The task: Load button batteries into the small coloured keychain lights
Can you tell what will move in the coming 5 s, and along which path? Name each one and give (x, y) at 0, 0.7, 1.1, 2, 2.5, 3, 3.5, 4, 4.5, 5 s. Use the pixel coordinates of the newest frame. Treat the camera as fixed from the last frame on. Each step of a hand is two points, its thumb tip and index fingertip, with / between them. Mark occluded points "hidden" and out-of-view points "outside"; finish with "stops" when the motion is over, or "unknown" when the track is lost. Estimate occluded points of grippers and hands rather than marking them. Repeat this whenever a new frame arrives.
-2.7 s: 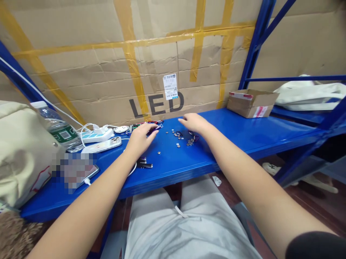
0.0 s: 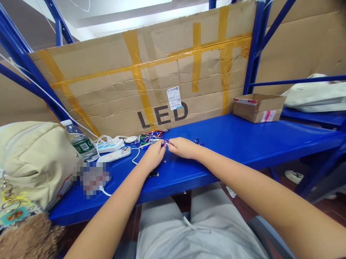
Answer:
purple keychain light: (164, 143) (146, 138) hidden hidden hidden hidden hidden hidden hidden hidden
blue-purple keychain light: hidden hidden (149, 169) (155, 149) (159, 151) (161, 151) stops
silver button battery: (165, 161) (165, 161) (165, 161) (168, 159) (167, 157) (163, 150) hidden hidden hidden hidden
left hand: (166, 145)/(168, 147) (152, 140)/(144, 129) (157, 162)/(160, 155) (160, 155)/(160, 151) (163, 158)/(159, 157) (165, 158)/(163, 156) (163, 154)/(164, 153) (164, 153)/(164, 152) (164, 154)/(163, 153) (163, 154)/(160, 155)
right hand: (168, 145)/(172, 151) (174, 143)/(177, 145) (172, 152)/(173, 152) (170, 158)/(169, 158) (169, 156)/(167, 155) (165, 150)/(164, 147) (166, 149)/(165, 144) (174, 141)/(172, 139) (175, 144)/(173, 144) (165, 145)/(162, 141)

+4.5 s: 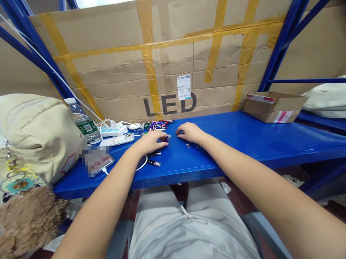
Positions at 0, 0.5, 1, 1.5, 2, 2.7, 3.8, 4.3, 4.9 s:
silver button battery: hidden hidden (188, 145) (188, 145) hidden hidden (186, 144) (187, 141) (173, 137)
right hand: (180, 135)/(177, 135) (171, 134)/(168, 130) (176, 129)/(174, 125) (182, 133)/(185, 133) (169, 134)/(169, 133) (169, 136)/(167, 134) (187, 145)/(185, 145) (189, 143)/(189, 144) (173, 137)/(175, 138)

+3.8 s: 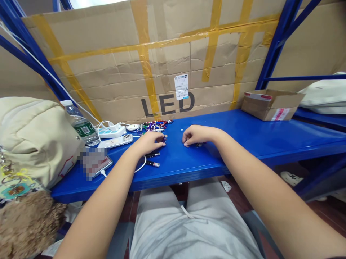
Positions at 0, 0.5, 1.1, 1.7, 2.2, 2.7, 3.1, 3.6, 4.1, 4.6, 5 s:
blue-purple keychain light: (164, 137) (164, 138) (167, 140) (166, 139) (165, 139) (165, 139) (168, 140) (166, 133) (165, 136) (167, 136) (171, 136)
silver button battery: (185, 144) (186, 141) (171, 137) hidden hidden hidden hidden hidden hidden hidden hidden
left hand: (165, 144)/(162, 144) (165, 144)/(161, 145) (168, 145)/(167, 144) (167, 145)/(166, 144) (167, 144)/(165, 144) (166, 144)/(164, 145) (169, 144)/(168, 145) (170, 138)/(168, 141) (170, 138)/(172, 141) (172, 138)/(171, 140) (172, 138)/(170, 138)
right hand: (186, 145)/(184, 144) (187, 143)/(187, 143) (171, 137)/(173, 138) (186, 146)/(185, 142) (188, 144)/(187, 141) (199, 141)/(198, 142) (179, 130)/(179, 132) (173, 132)/(174, 133) (174, 134)/(175, 135) stops

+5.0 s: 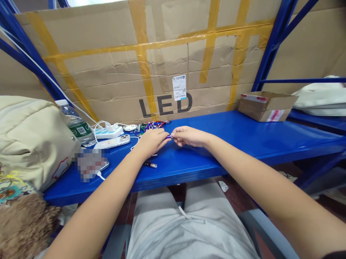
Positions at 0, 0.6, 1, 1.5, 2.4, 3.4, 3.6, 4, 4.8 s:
blue-purple keychain light: (169, 137) (168, 136) (164, 136) (165, 138) (162, 132) (164, 136) (164, 136) (162, 136) (162, 133)
left hand: (170, 139)/(167, 139) (169, 139)/(167, 139) (172, 136)/(172, 141) (170, 139)/(170, 140) (167, 133)/(165, 132) (173, 139)/(170, 140) (171, 136)/(167, 140) (170, 136)/(164, 142) (170, 134)/(167, 141)
right hand: (170, 135)/(174, 138) (168, 131)/(174, 140) (170, 129)/(175, 138) (168, 133)/(174, 140) (198, 141)/(206, 140) (170, 133)/(175, 139) (170, 133)/(173, 136) (169, 143)/(174, 144) (170, 137)/(174, 140)

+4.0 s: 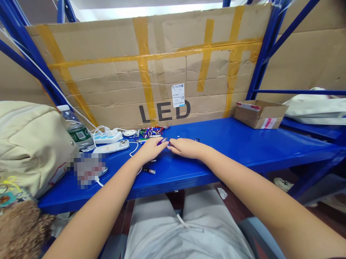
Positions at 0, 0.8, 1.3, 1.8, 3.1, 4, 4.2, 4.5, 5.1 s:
blue-purple keychain light: (162, 142) (162, 139) (167, 139) (169, 137) (171, 142) stops
black keychain light: (152, 161) (152, 161) (152, 161) (152, 161) (152, 161) (163, 145) stops
keychain light end cap with clasp: (168, 144) (169, 139) (170, 138) hidden (178, 139) stops
left hand: (169, 142)/(163, 148) (169, 139)/(166, 147) (171, 139)/(167, 148) (168, 133)/(165, 142) (159, 148)/(157, 146) (165, 148)/(166, 145) stops
right hand: (168, 148)/(173, 149) (169, 143)/(173, 146) (170, 141)/(173, 142) (168, 141)/(172, 144) (189, 143)/(189, 143) (175, 141)/(174, 140) (171, 141)/(170, 140) (169, 142)/(168, 139) (183, 142)/(186, 143)

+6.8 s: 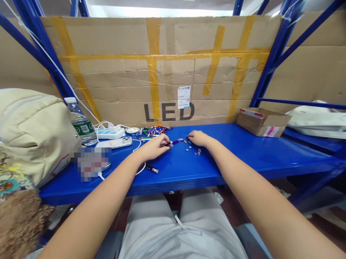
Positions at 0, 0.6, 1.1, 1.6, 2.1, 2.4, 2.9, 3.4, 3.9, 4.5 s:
right hand: (188, 138)/(186, 139) (191, 139)/(193, 139) (193, 138)/(195, 140) (195, 138)/(196, 139) (181, 134)/(182, 137) (173, 139)/(175, 141) (177, 136)/(179, 138) (186, 141)/(189, 142) (185, 141)/(187, 142) (172, 141)/(172, 140)

